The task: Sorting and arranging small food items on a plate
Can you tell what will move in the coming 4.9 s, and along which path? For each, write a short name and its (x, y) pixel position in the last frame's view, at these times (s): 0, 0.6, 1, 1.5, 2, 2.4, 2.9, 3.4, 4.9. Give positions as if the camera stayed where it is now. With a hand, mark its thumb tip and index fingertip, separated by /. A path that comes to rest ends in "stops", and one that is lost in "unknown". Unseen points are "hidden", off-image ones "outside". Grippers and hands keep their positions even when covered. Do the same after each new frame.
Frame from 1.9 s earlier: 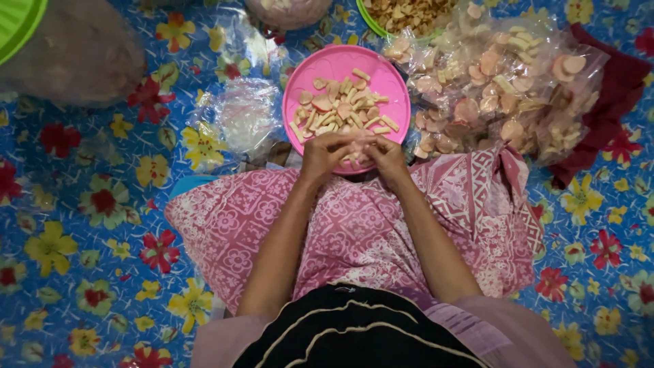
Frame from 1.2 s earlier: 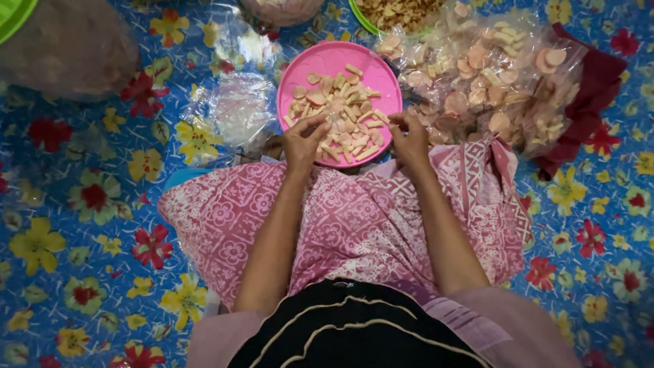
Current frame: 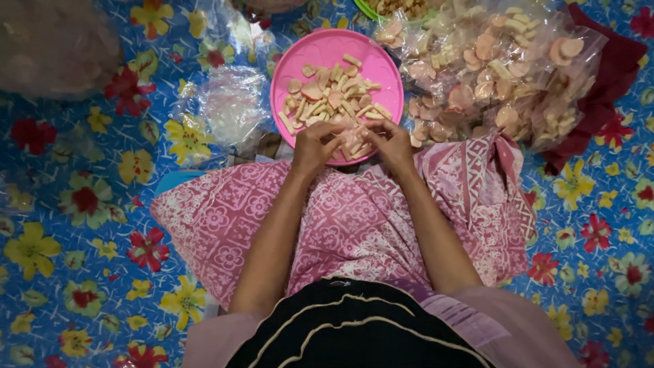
left hand: (347, 140)/(347, 125) (353, 148)/(353, 129) (351, 147)/(350, 131) (338, 135)/(337, 121) (343, 139)/(341, 124) (347, 143)/(346, 127) (349, 147)/(349, 127) (346, 139)/(346, 121) (333, 138)/(335, 121)

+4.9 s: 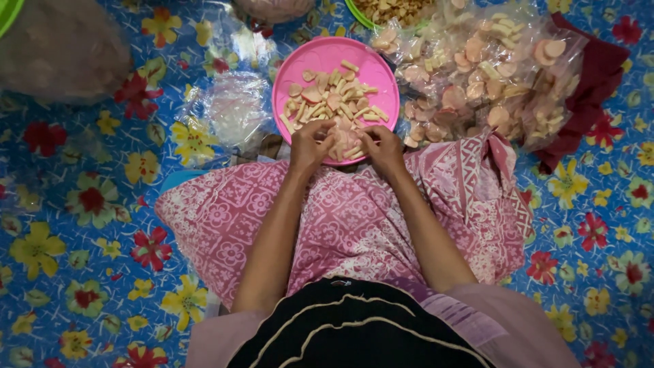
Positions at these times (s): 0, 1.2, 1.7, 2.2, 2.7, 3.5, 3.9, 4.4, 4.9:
small clear bag of crackers: (345, 141) (342, 143) (342, 145) (345, 143) (345, 146) (385, 54) (394, 37) stops
left hand: (334, 136)/(335, 120) (344, 138)/(340, 129) (342, 136)/(341, 131) (345, 136)/(343, 127) (340, 135)/(337, 132) (319, 113)/(320, 101) (331, 120)/(330, 111) (291, 114)/(293, 104) (246, 122)/(238, 115)
right hand: (360, 134)/(361, 130) (351, 141)/(351, 129) (351, 147)/(348, 140) (350, 144)/(354, 137) (349, 146)/(348, 140) (395, 78)/(397, 68) (398, 85)/(400, 79) (365, 130)/(364, 122) (362, 131)/(361, 124)

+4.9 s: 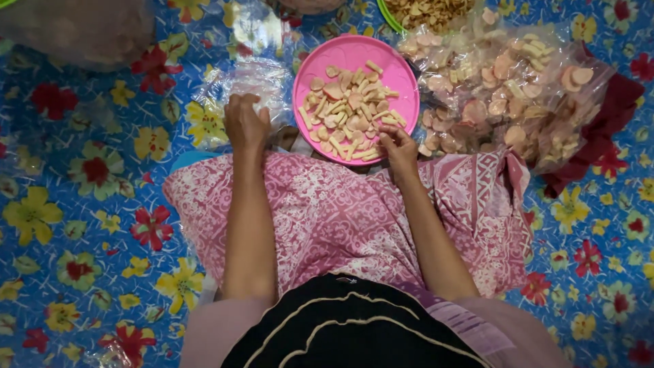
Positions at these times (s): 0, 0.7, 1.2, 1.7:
empty clear plastic bag: hidden (252, 93) (242, 79) (353, 137)
left hand: (266, 111)/(258, 102) (253, 101)/(252, 106) (229, 71)/(233, 79) (347, 126)/(347, 124)
right hand: (380, 135)/(381, 127) (379, 132)/(380, 124) (380, 132)/(380, 124) (375, 132)/(367, 130)

